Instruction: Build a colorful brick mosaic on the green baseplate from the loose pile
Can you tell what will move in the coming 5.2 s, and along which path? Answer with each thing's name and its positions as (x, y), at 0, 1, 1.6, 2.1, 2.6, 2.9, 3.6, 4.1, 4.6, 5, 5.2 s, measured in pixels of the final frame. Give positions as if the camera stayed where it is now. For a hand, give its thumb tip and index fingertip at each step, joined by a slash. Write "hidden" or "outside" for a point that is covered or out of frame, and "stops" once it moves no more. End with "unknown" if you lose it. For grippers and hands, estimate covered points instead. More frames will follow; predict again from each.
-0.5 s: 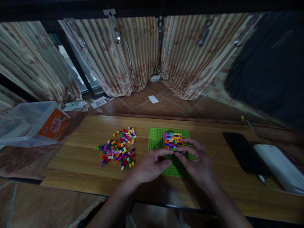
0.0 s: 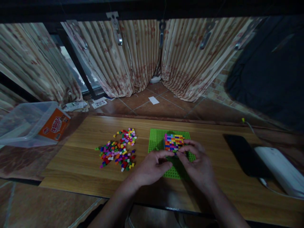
left hand: (172, 164)/(178, 158) (172, 159)/(171, 162) (170, 151)/(171, 159) (171, 152)/(169, 160) (170, 154)/(170, 160) (166, 151)/(168, 156) (169, 160)/(175, 155) (170, 160)/(175, 155) (171, 161)/(177, 156) (157, 149)/(162, 146) (138, 136)/(141, 135)
right hand: (179, 152)/(179, 153) (187, 147)/(186, 149) (168, 160)/(167, 154) (170, 158)/(169, 155) (171, 160)/(168, 156) (180, 155)/(177, 151) (177, 154)/(177, 154) (177, 152)/(176, 153) (176, 151)/(175, 153) (185, 149)/(184, 149) (164, 162)/(161, 163)

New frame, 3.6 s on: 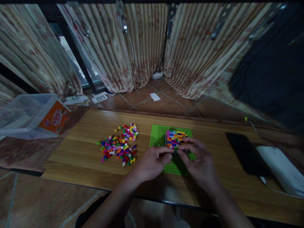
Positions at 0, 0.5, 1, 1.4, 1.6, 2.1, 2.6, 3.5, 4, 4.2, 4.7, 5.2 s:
small green brick: hidden hidden hidden hidden hidden hidden hidden (129, 158) (137, 149) (140, 145) (146, 143) (155, 143)
left hand: (171, 156)/(176, 152) (172, 156)/(176, 151) (173, 157)/(178, 153) (160, 145)/(164, 142) (141, 131)/(144, 130) (126, 127)/(129, 127) (123, 128)/(127, 129) (127, 131)/(131, 132) (137, 131)/(144, 136) (139, 130)/(145, 137) (145, 136)/(146, 140) (155, 141)/(153, 148)
right hand: (179, 151)/(179, 150) (179, 148)/(178, 150) (178, 147)/(177, 149) (188, 145)/(187, 146) (166, 158)/(163, 158) (134, 166)/(131, 158) (130, 161)/(127, 157) (132, 160)/(127, 158) (143, 145)/(142, 142) (143, 147)/(140, 145) (149, 145)/(145, 142) (157, 146)/(153, 140)

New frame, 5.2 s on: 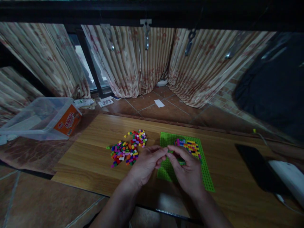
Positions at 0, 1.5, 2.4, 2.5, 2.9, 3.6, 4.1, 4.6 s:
small green brick: (168, 151) (184, 158) hidden hidden hidden hidden hidden hidden
small yellow brick: hidden hidden (164, 162) (164, 161) (166, 162) (172, 157) (175, 158) (182, 158)
left hand: (170, 150)/(167, 156) (183, 163)/(185, 160) (166, 143)/(174, 149) (161, 141)/(172, 147) (159, 138)/(175, 148) (174, 157)/(171, 162) (176, 157)/(176, 163) (179, 163)/(183, 161)
right hand: (170, 155)/(166, 148) (188, 157)/(186, 157) (192, 156)/(190, 156) (188, 159)/(185, 157) (167, 165)/(165, 161) (173, 161)/(173, 158) (183, 161)/(181, 158) (184, 159)/(184, 158)

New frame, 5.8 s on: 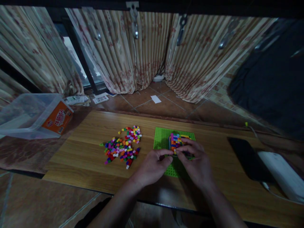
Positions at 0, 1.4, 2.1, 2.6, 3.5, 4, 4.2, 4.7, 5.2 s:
green baseplate with brick mosaic: (175, 151) (175, 151) (175, 151) (175, 151) (175, 151) (175, 151) (175, 151) (176, 152) (178, 158)
left hand: (173, 158)/(177, 156) (165, 150)/(165, 157) (168, 152)/(169, 156) (165, 152)/(170, 152) (171, 165)/(172, 153) (171, 165)/(172, 154) (172, 166)/(173, 155) (173, 163)/(169, 150) (168, 153)/(170, 150)
right hand: (178, 150)/(177, 152) (166, 154)/(165, 151) (170, 155)/(168, 151) (176, 155)/(174, 153) (176, 151)/(175, 149) (174, 150)/(175, 144) (173, 150)/(174, 144) (190, 139)/(185, 133) (197, 140)/(188, 142)

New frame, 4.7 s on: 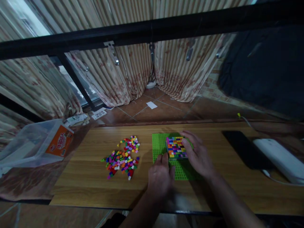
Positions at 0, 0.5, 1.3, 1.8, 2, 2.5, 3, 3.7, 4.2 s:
green baseplate with brick mosaic: (173, 155) (176, 160) (172, 159) (171, 160) (170, 160) stops
small lime green brick: hidden hidden (102, 161) (102, 161) (102, 161) (102, 161) (102, 161) (105, 163) (147, 145)
left hand: (172, 166)/(167, 154) (166, 157)/(168, 154) (161, 147)/(163, 144) (173, 155)/(164, 141) (173, 155)/(162, 142) (174, 156)/(162, 144) (162, 150)/(156, 139) (101, 166)/(106, 162) (145, 147)/(149, 145)
right hand: (183, 141)/(178, 135) (190, 140)/(184, 143) (185, 142)/(178, 144) (176, 148)/(175, 139) (175, 148)/(175, 139) (174, 148)/(175, 139) (174, 147)/(175, 140) (173, 145)/(174, 142) (172, 142)/(169, 144)

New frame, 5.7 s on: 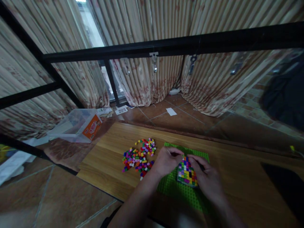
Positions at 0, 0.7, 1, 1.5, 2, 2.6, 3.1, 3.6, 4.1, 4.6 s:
small blue brick: hidden hidden hidden (128, 152) (177, 159) (182, 157) (181, 157) (180, 156) hidden hidden
left hand: (181, 157)/(185, 156) (129, 145)/(130, 146) (126, 155)/(124, 155) (125, 152)/(126, 153) (175, 159)/(180, 159) (179, 158)/(183, 159) (179, 159)/(181, 147) (179, 158)/(181, 148) (170, 154)/(174, 146) (121, 152)/(124, 150)
right hand: (190, 158)/(186, 157) (189, 160)/(187, 159) (190, 160)/(188, 159) (189, 160)/(187, 158) (189, 158)/(185, 157) (190, 158)/(185, 157) (185, 154)/(182, 155) (182, 155)/(180, 156) (192, 155)/(189, 153) (185, 181)/(186, 160)

